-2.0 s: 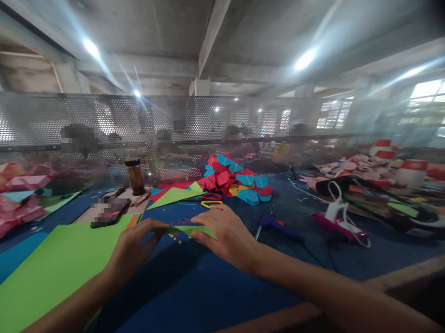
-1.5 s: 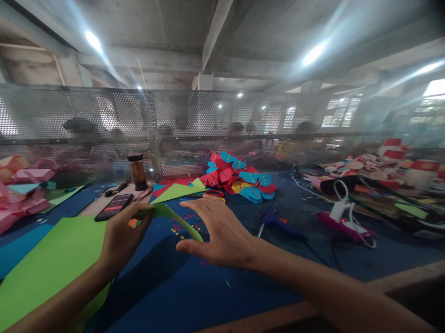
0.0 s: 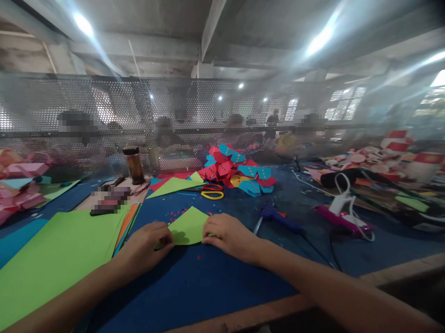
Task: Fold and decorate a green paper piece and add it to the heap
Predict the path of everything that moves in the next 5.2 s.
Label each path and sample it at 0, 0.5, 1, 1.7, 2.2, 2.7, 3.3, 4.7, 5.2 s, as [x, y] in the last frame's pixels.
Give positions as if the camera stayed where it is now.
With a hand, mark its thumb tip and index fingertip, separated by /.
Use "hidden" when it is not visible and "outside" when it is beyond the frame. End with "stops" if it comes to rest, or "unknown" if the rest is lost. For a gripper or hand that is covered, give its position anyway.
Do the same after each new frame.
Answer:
folded green paper triangle: [188, 228] [188, 228] [189, 227] [190, 227] [192, 226] [192, 226] [192, 226] [196, 227] [197, 228]
left hand: [171, 242]/[169, 248] [172, 241]/[168, 246] [174, 241]/[170, 246] [180, 242]/[178, 247] [188, 238]/[183, 245] stops
right hand: [202, 242]/[204, 240] [202, 242]/[206, 240] [203, 241]/[207, 239] [204, 240]/[207, 239] [204, 240]/[208, 240] [204, 242]/[208, 238] [206, 241]/[210, 238] [222, 238]/[225, 235] [231, 235]/[233, 234]

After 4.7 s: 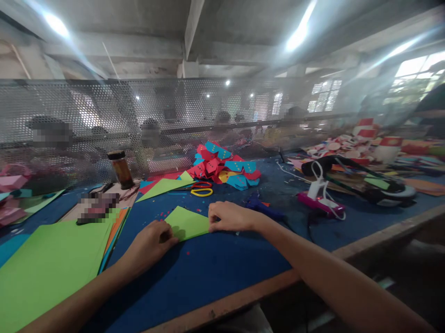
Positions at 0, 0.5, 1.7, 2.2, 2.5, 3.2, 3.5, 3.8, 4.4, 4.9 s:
folded green paper triangle: [186, 224] [187, 224] [187, 224] [176, 220] [176, 220] stops
left hand: [177, 237]/[170, 243] [177, 237]/[170, 244] [177, 238]/[171, 243] [175, 236]/[171, 242] [171, 239]/[170, 243] [165, 236]/[163, 239] [166, 235]/[162, 240] [164, 234]/[158, 241] [160, 237]/[156, 241] [158, 238]/[154, 242]
right hand: [210, 231]/[214, 228] [219, 228]/[222, 227] [234, 218]/[235, 219] [185, 240]/[187, 234] [183, 240]/[185, 237] [182, 235]/[185, 231] stops

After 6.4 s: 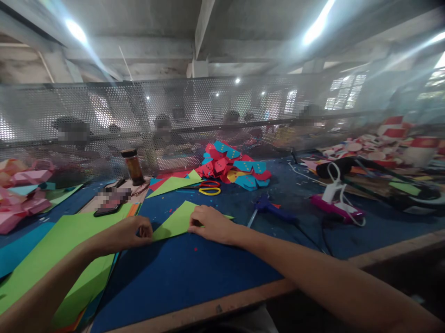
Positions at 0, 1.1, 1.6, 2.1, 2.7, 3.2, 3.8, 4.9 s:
folded green paper triangle: [180, 220] [182, 219] [181, 218] [183, 219] [183, 218] [184, 219] [184, 218] [190, 215]
left hand: [153, 239]/[148, 241] [170, 235]/[167, 237] [173, 231]/[165, 237] [173, 231]/[166, 238] [173, 231]/[167, 236] [173, 231]/[167, 237] [171, 231]/[166, 236] [188, 227]/[185, 233]
right hand: [189, 231]/[193, 228] [189, 232]/[194, 229] [187, 232]/[192, 230] [190, 230]/[194, 229] [193, 228]/[197, 228] [194, 227]/[198, 228] [195, 229]/[200, 227] [198, 229]/[203, 228]

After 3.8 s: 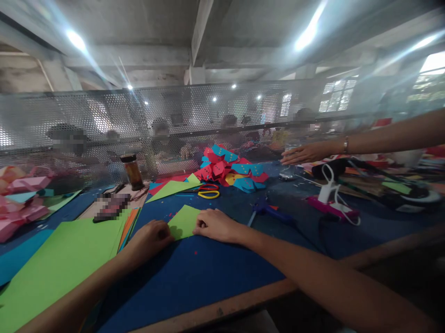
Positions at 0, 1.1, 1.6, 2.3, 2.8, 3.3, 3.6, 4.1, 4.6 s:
folded green paper triangle: [184, 222] [189, 219] [193, 220] stops
left hand: [171, 235]/[165, 241] [188, 231]/[184, 237] stops
right hand: [194, 232]/[199, 231] [198, 233]/[203, 231] [209, 230]/[209, 229] [211, 227]/[212, 229] [212, 227]/[215, 228] [215, 227]/[216, 226] [216, 227]/[216, 226] [217, 227]/[218, 225] [220, 226]/[221, 225]

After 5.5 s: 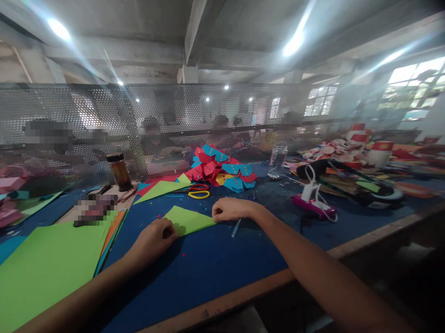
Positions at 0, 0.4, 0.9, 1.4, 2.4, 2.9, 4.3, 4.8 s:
right hand: [217, 220]/[217, 222] [243, 213]/[238, 220] [216, 208]/[213, 212] [210, 227]/[210, 225] [239, 214]/[235, 219] [246, 221]/[239, 224] [200, 226]/[202, 226] [201, 227]/[206, 225]

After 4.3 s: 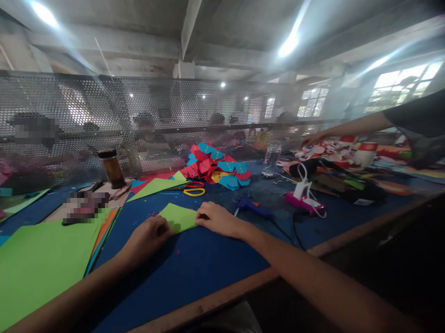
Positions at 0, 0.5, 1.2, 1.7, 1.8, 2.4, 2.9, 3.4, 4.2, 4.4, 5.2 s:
left hand: [172, 231]/[168, 237] [171, 230]/[167, 237] [171, 230]/[167, 236] [171, 230]/[167, 236] [171, 230]/[166, 236] [172, 230]/[167, 236] [170, 231]/[168, 236] [186, 225]/[181, 232] stops
right hand: [196, 223]/[197, 223] [196, 224]/[201, 222] [198, 224]/[203, 221] [201, 222]/[206, 220] [203, 221]/[207, 220] [205, 221]/[207, 220] [206, 221]/[206, 221] [205, 221]/[207, 221] [207, 221]/[209, 222] [206, 222]/[210, 222] [211, 220]/[213, 220]

